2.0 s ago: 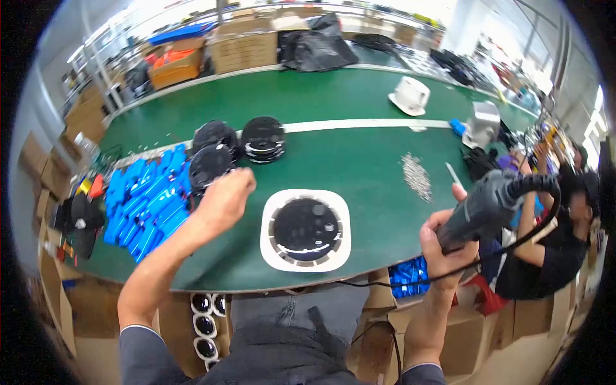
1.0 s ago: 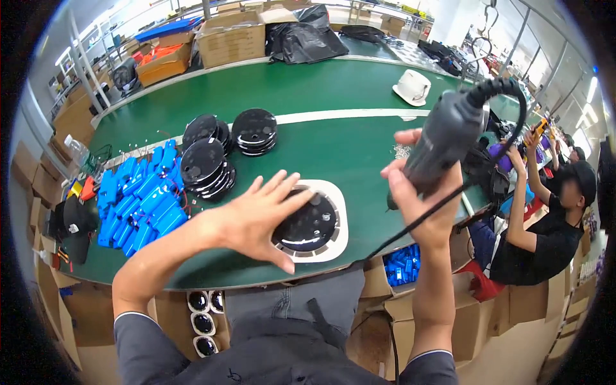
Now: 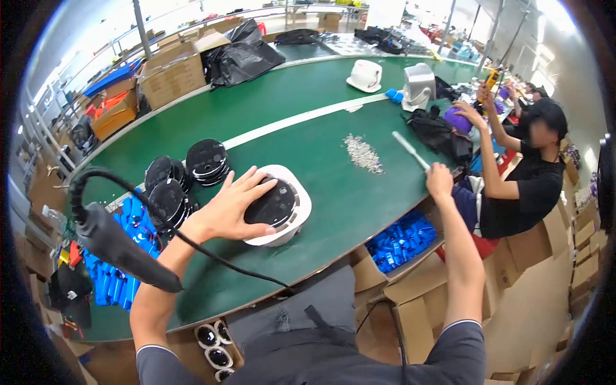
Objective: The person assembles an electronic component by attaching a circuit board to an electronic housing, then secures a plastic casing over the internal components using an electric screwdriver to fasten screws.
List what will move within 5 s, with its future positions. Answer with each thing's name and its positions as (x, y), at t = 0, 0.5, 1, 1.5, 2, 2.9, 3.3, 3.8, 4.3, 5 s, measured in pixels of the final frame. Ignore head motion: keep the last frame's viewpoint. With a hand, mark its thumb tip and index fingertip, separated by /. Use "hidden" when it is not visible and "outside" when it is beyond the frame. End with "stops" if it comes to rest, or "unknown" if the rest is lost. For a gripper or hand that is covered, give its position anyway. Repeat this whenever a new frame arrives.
white plastic housing with black round panel: (272, 205) (283, 188) (282, 187) (282, 188) (286, 191) (284, 194) (284, 195) (288, 196) stops
long flat pale hand file: (414, 154) (373, 190) (363, 209) (355, 215) (358, 214) (363, 208) (360, 221) (348, 216) (363, 211) (367, 213)
left hand: (268, 234)/(273, 182) (295, 206)/(289, 162) (296, 212)/(295, 167) (287, 212)/(299, 168) (287, 214)/(301, 171) (295, 215)/(301, 169) (294, 212)/(301, 166) (300, 212)/(303, 166) (297, 216)/(308, 172) (302, 212)/(313, 173)
right hand: (427, 171)/(434, 168) (406, 217)/(400, 197) (395, 229)/(381, 210) (393, 232)/(377, 215) (398, 239)/(383, 222) (405, 226)/(387, 213) (392, 244)/(379, 225) (381, 244)/(373, 222) (396, 233)/(387, 215) (399, 233)/(382, 213)

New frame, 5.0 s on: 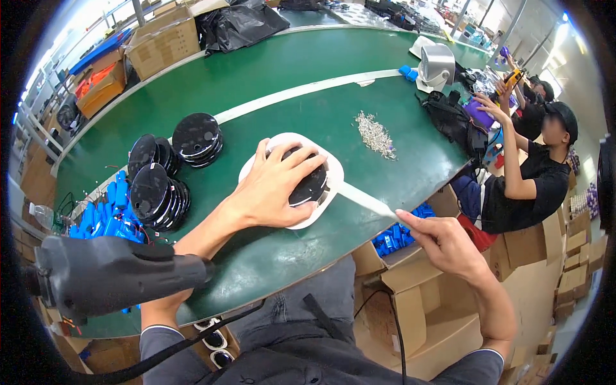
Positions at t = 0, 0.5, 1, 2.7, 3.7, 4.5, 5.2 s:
white plastic housing with black round panel: (293, 180) (292, 180) (290, 180) (302, 187) stops
long flat pale hand file: (381, 208) (378, 206) (373, 201) (389, 204) (392, 206) (384, 201) (356, 203)
left hand: (308, 203)/(323, 159) (304, 207)/(320, 157) (302, 206)/(319, 153) (317, 217)/(334, 162) (320, 212)/(337, 173) (314, 212)/(335, 170) (317, 219)/(336, 171)
right hand: (414, 235)/(399, 211) (408, 229)/(394, 208) (402, 221)/(387, 205) (415, 217)/(408, 209) (417, 220)/(412, 211) (406, 213)/(401, 205) (385, 219)/(375, 208)

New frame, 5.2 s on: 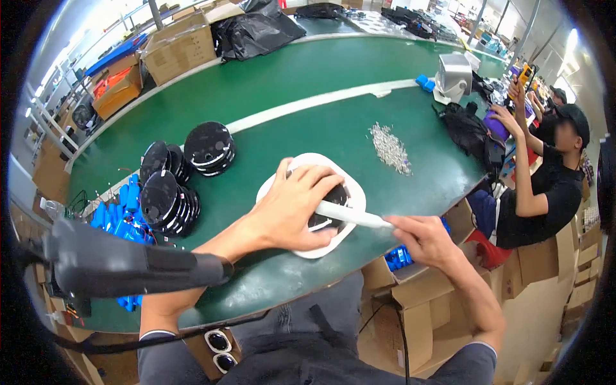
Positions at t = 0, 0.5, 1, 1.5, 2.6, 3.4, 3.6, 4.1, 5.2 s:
white plastic housing with black round panel: (312, 204) (313, 212) (306, 215) (306, 214) (303, 214) (302, 213) (302, 213) (302, 212) hidden
long flat pale hand file: (367, 219) (402, 230) (397, 233) (394, 240) stops
left hand: (325, 235)/(346, 187) (322, 242)/(344, 192) (321, 243)/(336, 187) (327, 252)/(319, 179) (322, 238)/(320, 181) unknown
right hand: (395, 237)/(386, 225) (430, 244)/(427, 232) (424, 248)/(420, 238) (422, 255)/(419, 246) (415, 262)/(412, 252) (411, 256)/(406, 248) (408, 254)/(403, 245) (417, 254)/(413, 243) (417, 257)/(413, 245)

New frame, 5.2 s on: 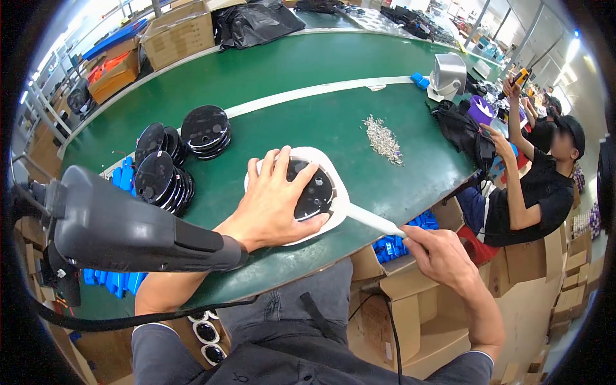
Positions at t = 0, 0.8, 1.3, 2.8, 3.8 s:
right hand: (408, 242)/(404, 231) (420, 234)/(419, 229) (415, 239)/(410, 232) (401, 250)/(398, 238) (406, 251)/(403, 238)

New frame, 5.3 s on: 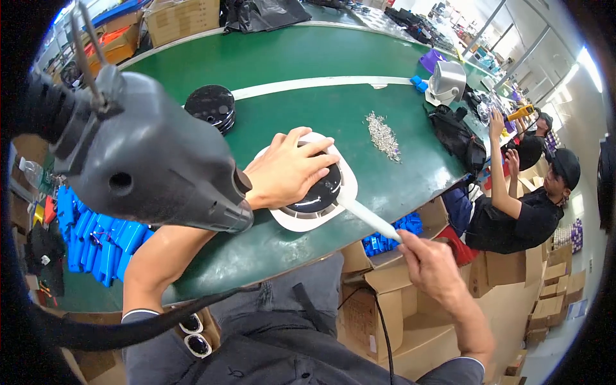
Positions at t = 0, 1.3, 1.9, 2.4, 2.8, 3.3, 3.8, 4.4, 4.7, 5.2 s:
white plastic housing with black round panel: (306, 183) (320, 194) (324, 194) (327, 195) (316, 185) stops
long flat pale hand file: (380, 224) (397, 235) (392, 238) (382, 235) (391, 225) (389, 230) (388, 232) (379, 236) stops
left hand: (320, 172)/(334, 159) (328, 176)/(340, 158) (320, 240)/(350, 170) (322, 239)/(348, 169) (336, 219)/(324, 150) (301, 226)/(324, 164) (306, 221)/(331, 162) (309, 219)/(332, 165) (308, 218)/(330, 165) (308, 212)/(330, 166)
right hand: (402, 249)/(400, 234) (428, 254)/(428, 246) (416, 260)/(416, 245) (400, 257)/(405, 249) (409, 252)/(413, 242) (411, 254)/(407, 240) (416, 257)/(407, 234) (408, 266)/(399, 236) (397, 267)/(390, 238) (399, 267)/(394, 237)

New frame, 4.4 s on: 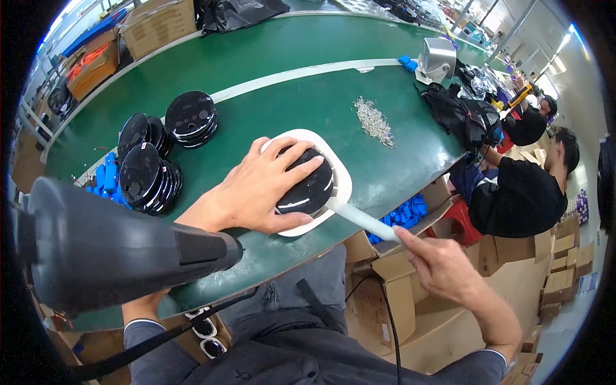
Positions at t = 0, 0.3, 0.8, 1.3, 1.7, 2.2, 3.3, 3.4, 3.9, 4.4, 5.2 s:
long flat pale hand file: (377, 228) (372, 230) (373, 228) (382, 224) (377, 224) (370, 229) (380, 217) (381, 217) (384, 214) (383, 207) (383, 200)
left hand: (301, 217)/(319, 159) (300, 216)/(317, 159) (299, 211)/(316, 160) (303, 211)/(320, 159) (302, 213)/(321, 161) (300, 214)/(322, 161) (311, 216)/(329, 157) (311, 215)/(329, 157) (309, 211)/(331, 162) (309, 212)/(332, 165) (308, 211)/(326, 159)
right hand: (410, 257)/(397, 227) (399, 259)/(389, 230) (401, 259)/(392, 229) (415, 250)/(404, 226) (408, 254)/(398, 227) (393, 259)/(385, 232) (415, 248)/(399, 218) (415, 247)/(399, 218) (420, 241)/(403, 213) (422, 230)/(400, 206) (419, 225)/(401, 198)

